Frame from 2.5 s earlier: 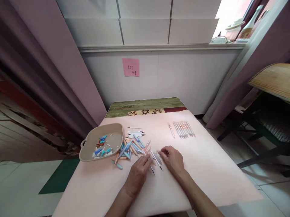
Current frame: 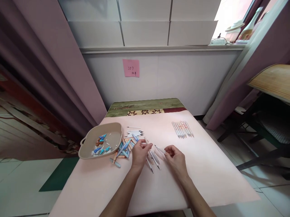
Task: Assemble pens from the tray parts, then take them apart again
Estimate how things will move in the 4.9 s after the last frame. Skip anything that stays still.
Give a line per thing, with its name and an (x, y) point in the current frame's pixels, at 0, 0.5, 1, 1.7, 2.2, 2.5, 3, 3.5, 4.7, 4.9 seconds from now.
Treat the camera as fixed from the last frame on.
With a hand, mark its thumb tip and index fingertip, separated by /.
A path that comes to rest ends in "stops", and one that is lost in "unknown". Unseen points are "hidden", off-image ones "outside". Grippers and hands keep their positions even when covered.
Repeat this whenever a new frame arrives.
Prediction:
white and peach pen: (161, 151) (156, 156) (155, 155) hidden hidden hidden hidden hidden hidden hidden
white and peach pen: (175, 130) (175, 130) (175, 130) (175, 127) (157, 134) (148, 148) (146, 153) (148, 153) (153, 152) (157, 153)
left hand: (152, 143)/(148, 143) (151, 146)/(150, 144) (154, 146)/(152, 150) (141, 143)/(139, 146) (147, 139)/(145, 137) (147, 142)/(145, 141) (145, 144)/(142, 145) (147, 143)/(144, 144) (148, 150)/(153, 149) (141, 147)/(145, 146)
right hand: (166, 153)/(166, 152) (157, 156)/(161, 159) (158, 159)/(159, 163) (176, 133)/(179, 133) (165, 140)/(165, 143) (155, 147)/(151, 156) (151, 151)/(154, 154) (154, 149)/(153, 157) (157, 153)/(155, 153) (164, 149)/(163, 150)

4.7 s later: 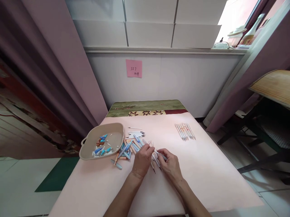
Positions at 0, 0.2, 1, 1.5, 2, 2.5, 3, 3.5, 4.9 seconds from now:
white and peach pen: (179, 132) (179, 132) (179, 130) (152, 153) (152, 154) (154, 153) (153, 153) (163, 151) hidden
left hand: (151, 151)/(155, 151) (144, 149)/(147, 148) (143, 148)/(145, 147) (150, 146)/(149, 144) (148, 147)/(145, 146) (149, 146)/(147, 146) (150, 146)/(147, 145) (151, 149)/(148, 148) (147, 152)/(146, 153)
right hand: (160, 155)/(158, 154) (167, 151)/(166, 152) (182, 136)/(183, 137) (156, 155)/(157, 158) (155, 149)/(152, 157) (152, 154)/(155, 153) (156, 150)/(154, 158) (165, 151)/(165, 152) (166, 138)/(167, 141)

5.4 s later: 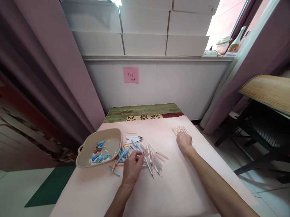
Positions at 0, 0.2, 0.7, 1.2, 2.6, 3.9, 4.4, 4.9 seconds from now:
white and peach pen: (176, 132) (165, 136) (149, 159) (149, 161) (156, 153) hidden hidden hidden
white and peach pen: hidden hidden (177, 136) (177, 136) (177, 136) (177, 136) (178, 132) (147, 138)
left hand: (145, 155)/(143, 157) (148, 150)/(146, 148) (145, 150)/(145, 149) (146, 152)/(145, 150) (151, 155)/(147, 150) (146, 142)/(146, 141) (145, 145)/(145, 149) (149, 137)/(149, 136)
right hand: (180, 138)/(179, 137) (170, 142)/(169, 142) (152, 157)/(153, 162) (153, 154)/(151, 162) (162, 154)/(164, 161) (174, 138)/(175, 138) (179, 138)/(181, 137) (150, 139)/(151, 144)

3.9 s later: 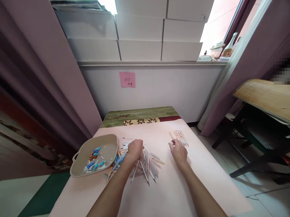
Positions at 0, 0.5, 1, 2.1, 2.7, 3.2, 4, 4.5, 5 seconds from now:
white and peach pen: (172, 138) (174, 137) (142, 145) (145, 152) (149, 152) (148, 152) (156, 158) hidden hidden
white and peach pen: hidden hidden (176, 137) (176, 137) (176, 137) (176, 137) (176, 137) (177, 136) (143, 150)
left hand: (143, 148)/(143, 148) (142, 152)/(141, 155) (145, 145)/(145, 143) (142, 147)/(141, 147) (144, 147)/(144, 149) (145, 145)/(144, 147) (148, 150)/(145, 151) (144, 150)/(143, 154) (145, 146)/(145, 146)
right hand: (170, 144)/(172, 143) (175, 143)/(177, 142) (146, 147)/(147, 151) (150, 149)/(148, 159) (149, 155)/(152, 155) (153, 150)/(151, 158) (159, 161)/(159, 164) (179, 141)/(181, 142) (148, 151)/(149, 156)

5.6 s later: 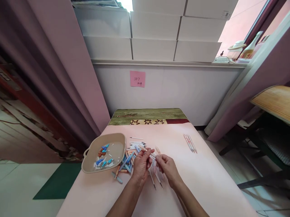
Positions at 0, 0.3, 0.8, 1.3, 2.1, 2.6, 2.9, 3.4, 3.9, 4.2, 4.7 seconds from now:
white and peach pen: (153, 156) (155, 156) (159, 156) (163, 155) hidden hidden hidden hidden hidden hidden hidden
white and peach pen: hidden hidden hidden hidden (190, 142) (188, 140) (189, 142) (156, 157) stops
left hand: (151, 149)/(150, 150) (152, 149)/(150, 150) (155, 149)/(153, 150) (153, 154)/(150, 154) (153, 155)/(156, 152) (147, 152)/(148, 151) (148, 152)/(149, 152) (153, 150)/(152, 148) (151, 148)/(149, 149) stops
right hand: (156, 156)/(157, 161) (156, 157)/(157, 161) (162, 155)/(159, 161) (167, 159)/(165, 157) (169, 157)/(168, 155) (188, 143)/(193, 146) (192, 141)/(195, 145) (159, 155)/(155, 167) (159, 158)/(160, 161) (158, 158)/(160, 159) (162, 154)/(158, 162)

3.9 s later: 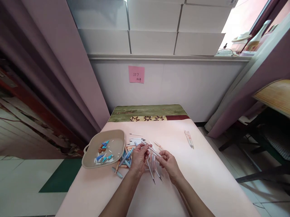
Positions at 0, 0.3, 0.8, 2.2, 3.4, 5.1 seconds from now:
white and peach pen: hidden hidden hidden (188, 136) (176, 138) (149, 153)
right hand: (157, 154)/(159, 157) (157, 154)/(159, 155) (161, 150)/(157, 158) (189, 141)/(192, 142) (179, 143)/(180, 145) (152, 154)/(153, 160)

